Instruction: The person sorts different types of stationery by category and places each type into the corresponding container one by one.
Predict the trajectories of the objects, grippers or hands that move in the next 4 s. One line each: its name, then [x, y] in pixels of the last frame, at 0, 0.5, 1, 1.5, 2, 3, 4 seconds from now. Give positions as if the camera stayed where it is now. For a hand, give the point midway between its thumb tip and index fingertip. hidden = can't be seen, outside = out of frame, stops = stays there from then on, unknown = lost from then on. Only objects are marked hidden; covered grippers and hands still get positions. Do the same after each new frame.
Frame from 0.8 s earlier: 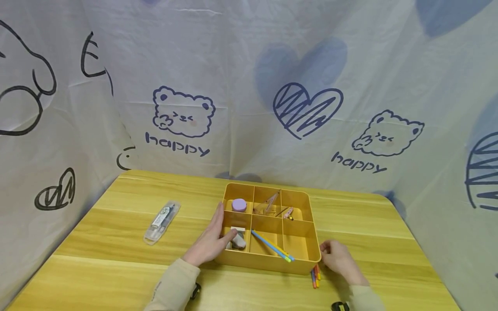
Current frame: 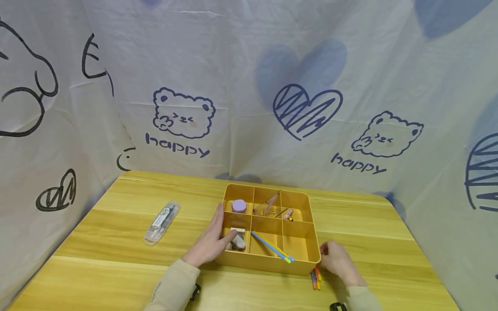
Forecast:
orange pencil with yellow end: [319, 272] [321, 270] [322, 270] [323, 266] [324, 245] [336, 215] [333, 219]
right hand: [316, 252] [316, 253] [317, 252] [316, 249] [316, 244] [333, 224] [331, 223]

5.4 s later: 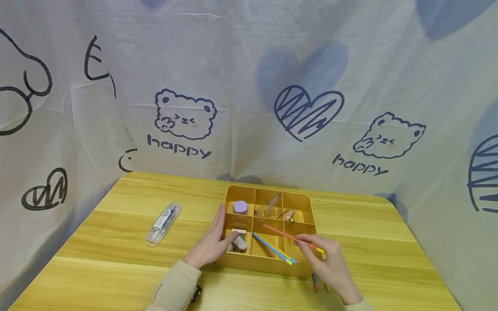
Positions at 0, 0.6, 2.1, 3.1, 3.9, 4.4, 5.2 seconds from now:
orange pencil with yellow end: [294, 238] [287, 241] [279, 246] stops
red pencil with yellow end: [326, 286] [326, 286] [326, 286] [326, 286] [326, 286] [323, 276] [322, 274]
right hand: [293, 238] [286, 239] [281, 240] [314, 247] [314, 250] [317, 255] [317, 255]

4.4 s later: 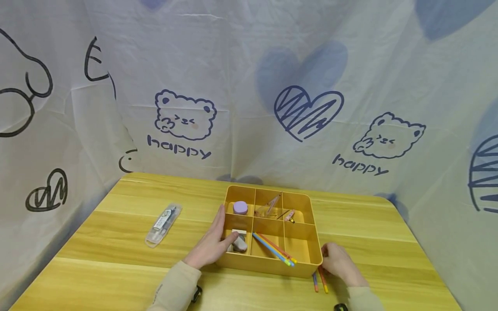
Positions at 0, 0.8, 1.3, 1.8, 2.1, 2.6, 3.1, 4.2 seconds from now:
red pencil with yellow end: [323, 276] [321, 275] [322, 273] [321, 258] [322, 250] [332, 237] [341, 221] [324, 223]
right hand: [317, 255] [317, 256] [316, 253] [315, 252] [317, 244] [325, 228] [335, 221] [323, 225]

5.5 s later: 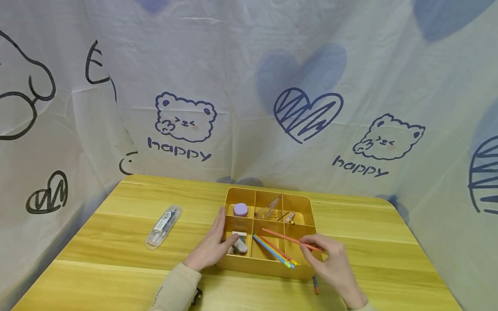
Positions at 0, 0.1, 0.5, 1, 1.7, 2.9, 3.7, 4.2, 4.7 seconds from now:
red pencil with yellow end: [293, 240] [293, 242] [290, 244] [286, 244] [275, 247] stops
right hand: [295, 241] [295, 242] [292, 242] [287, 242] [281, 242] [316, 246] [316, 257] [315, 256] [318, 258]

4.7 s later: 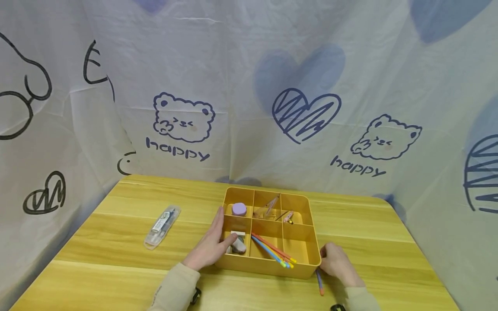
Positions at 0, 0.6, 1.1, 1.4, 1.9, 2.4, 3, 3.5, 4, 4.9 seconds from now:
purple pencil with orange end: [319, 278] [320, 276] [319, 262] [319, 258] [322, 247] [330, 232] [326, 227] [314, 231] [302, 240] [290, 246]
right hand: [316, 257] [315, 255] [313, 252] [314, 247] [318, 237] [322, 225] [321, 226] [310, 231] [297, 238] [287, 244]

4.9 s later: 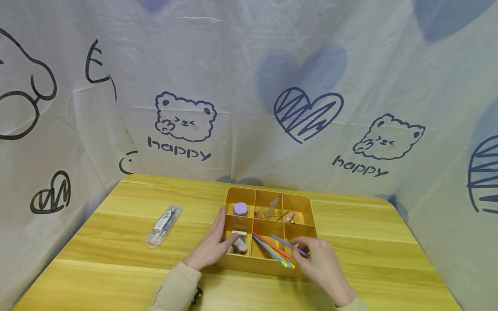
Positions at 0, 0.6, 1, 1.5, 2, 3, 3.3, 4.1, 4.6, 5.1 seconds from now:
purple pencil with orange end: [292, 246] [280, 248] [276, 245] stops
right hand: [288, 244] [280, 243] [302, 223] [308, 222] stops

